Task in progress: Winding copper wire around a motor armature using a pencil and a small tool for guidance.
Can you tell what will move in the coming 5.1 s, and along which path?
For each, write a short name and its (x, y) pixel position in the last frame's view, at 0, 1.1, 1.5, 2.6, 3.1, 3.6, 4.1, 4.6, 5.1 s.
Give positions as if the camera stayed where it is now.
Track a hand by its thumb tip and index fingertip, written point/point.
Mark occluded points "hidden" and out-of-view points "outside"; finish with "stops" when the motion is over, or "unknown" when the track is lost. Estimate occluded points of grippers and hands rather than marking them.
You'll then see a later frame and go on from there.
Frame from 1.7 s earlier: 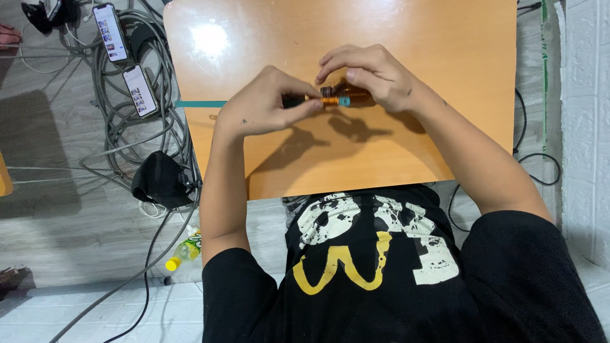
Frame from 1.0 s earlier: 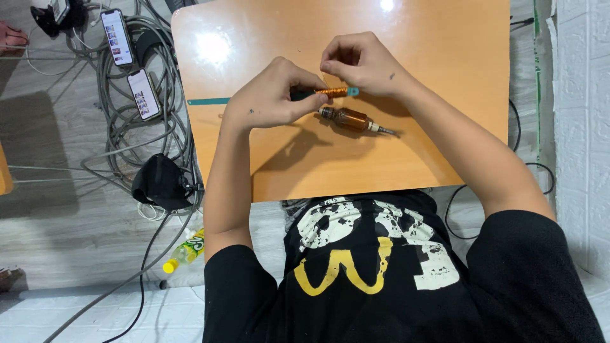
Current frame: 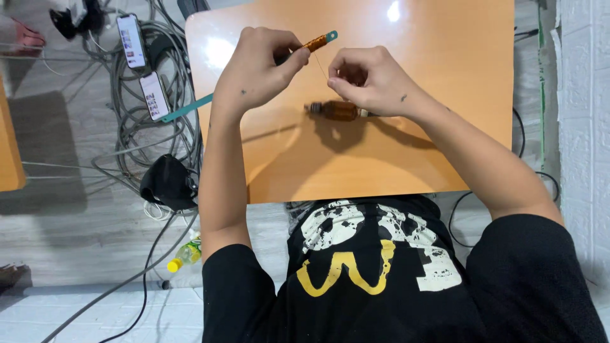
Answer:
teal hacksaw blade wound with copper wire: (251, 78) (263, 86) (263, 55) (273, 68) (280, 70) (280, 65) (289, 64) (287, 57) (286, 57)
motor armature with copper windings: (339, 111) (330, 119) (332, 111) (337, 112) stops
left hand: (304, 52)/(295, 71) (323, 73)/(321, 87) (313, 38)/(309, 39) (333, 54)/(328, 32) (334, 51)/(325, 34) (329, 46)/(324, 40) (334, 55)/(338, 46) (343, 56)/(342, 49) (342, 54)/(336, 46)
right hand: (332, 80)/(336, 85) (330, 50)/(332, 47) (339, 70)/(337, 65) (347, 58)/(347, 55) (347, 55)/(349, 62) (348, 51)/(348, 55) (354, 55)/(344, 46) (350, 47)/(350, 49) (351, 46)/(352, 47)

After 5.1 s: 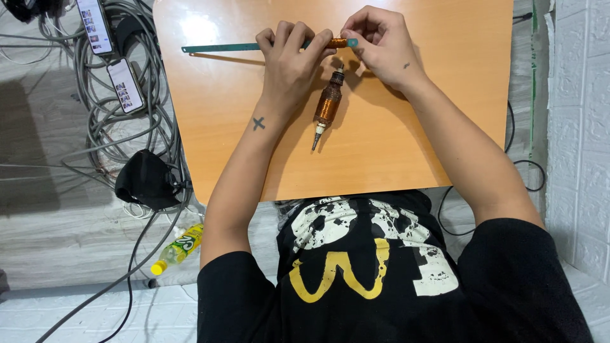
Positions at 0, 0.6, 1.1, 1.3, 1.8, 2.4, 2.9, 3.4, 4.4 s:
teal hacksaw blade wound with copper wire: (270, 46) (273, 49) (262, 62) (268, 66) (272, 70) (276, 71) (270, 75) (260, 71) (239, 72)
motor armature with copper windings: (328, 105) (328, 105) (328, 105) (328, 105) (328, 105) (328, 105) (328, 105) (328, 105) (337, 85)
left hand: (334, 43)/(327, 34) (340, 50)/(332, 41) (321, 36)/(316, 25) (325, 34)/(315, 25) (324, 38)/(317, 25) (333, 47)/(323, 43) (339, 50)/(316, 63) (321, 39)/(304, 48) (291, 26)/(276, 39)
right hand: (342, 32)/(344, 33) (345, 31)/(347, 36) (340, 34)/(344, 32) (337, 40)/(339, 39) (335, 49)/(335, 51) (341, 47)/(341, 46) (345, 52)/(339, 50) (344, 44)/(347, 42) (322, 97)/(327, 79)

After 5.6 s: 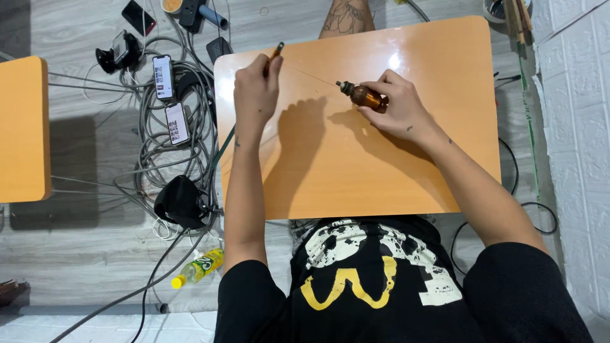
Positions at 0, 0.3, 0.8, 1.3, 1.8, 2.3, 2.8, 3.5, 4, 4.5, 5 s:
teal hacksaw blade wound with copper wire: (246, 109) (246, 111) (246, 110) (264, 109) (244, 55) (216, 121) (170, 105) (173, 120) (285, 106) (307, 114) (307, 127)
motor armature with copper windings: (370, 98) (372, 95) (371, 94) (373, 92) (364, 123) (387, 84) (381, 103) (388, 90) (382, 99) (382, 99) (373, 100)
left hand: (278, 58)/(269, 79) (272, 57)/(260, 82) (274, 52)/(260, 80) (297, 72)/(280, 95) (276, 2)/(264, 30) (252, 77)/(237, 97) (169, 56)/(173, 83) (173, 80)/(181, 97) (320, 77)/(337, 71) (355, 87)/(341, 107) (342, 104)/(328, 126)
right hand: (361, 107)/(360, 85) (364, 102)/(363, 80) (377, 95)/(360, 92) (369, 97)/(363, 79) (365, 131)/(354, 107) (379, 89)/(387, 64) (378, 113)/(373, 86) (389, 89)/(378, 76) (384, 91)/(367, 93) (378, 91)/(365, 94) (368, 99)/(356, 92)

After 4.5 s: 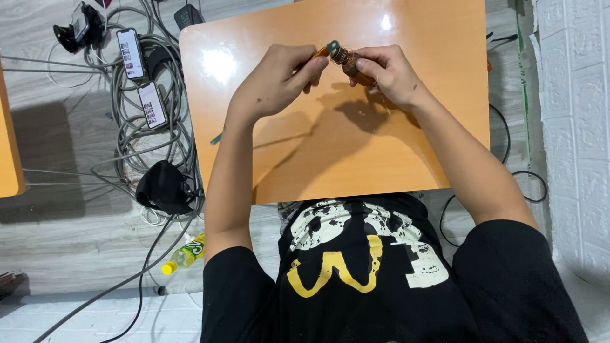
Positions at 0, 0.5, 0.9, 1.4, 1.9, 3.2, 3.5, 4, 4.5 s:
teal hacksaw blade wound with copper wire: (274, 92) (276, 106) (220, 92) (162, 98) (71, 109) (124, 102) (204, 68) (197, 78) (203, 71)
motor armature with copper windings: (359, 71) (349, 72) (361, 66) (365, 58) (395, 26) (377, 37) stops
left hand: (325, 58)/(312, 82) (313, 78)/(300, 104) (214, 26)/(216, 54) (142, 38)/(157, 62) (33, 59)/(63, 90) (149, 44)/(162, 52) (272, 37)/(258, 40) (257, 69)/(256, 93) (261, 58)/(267, 79)
right hand: (357, 61)/(343, 64) (345, 70)/(332, 63) (357, 69)/(349, 49) (356, 65)/(362, 36) (391, 29)/(394, 32) (368, 48)/(389, 26) (303, 59)/(297, 30) (270, 36)/(277, 38) (290, 31)/(294, 34)

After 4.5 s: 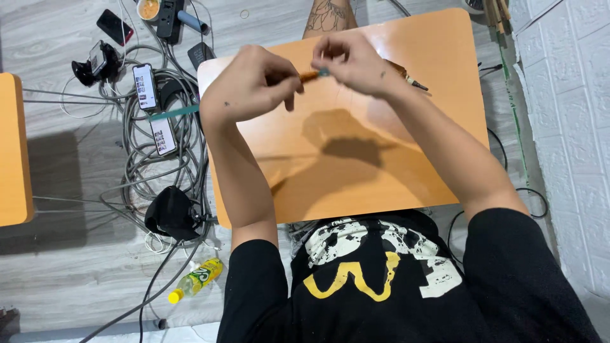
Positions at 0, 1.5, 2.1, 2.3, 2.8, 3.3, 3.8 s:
teal hacksaw blade wound with copper wire: (240, 95) (254, 88) (226, 94) (259, 121) (252, 118) (267, 115) (250, 127)
left hand: (292, 84)/(297, 102) (291, 86)/(295, 98) (273, 63)/(281, 77) (312, 129)/(312, 143) (322, 114)/(322, 125) (308, 86)/(313, 100) (299, 95)/(298, 108)
right hand: (313, 61)/(317, 64) (305, 23)/(312, 28) (308, 70)/(313, 71) (306, 67)/(312, 71) (327, 100)/(326, 102) (340, 122)/(341, 117) (333, 129)/(336, 127)

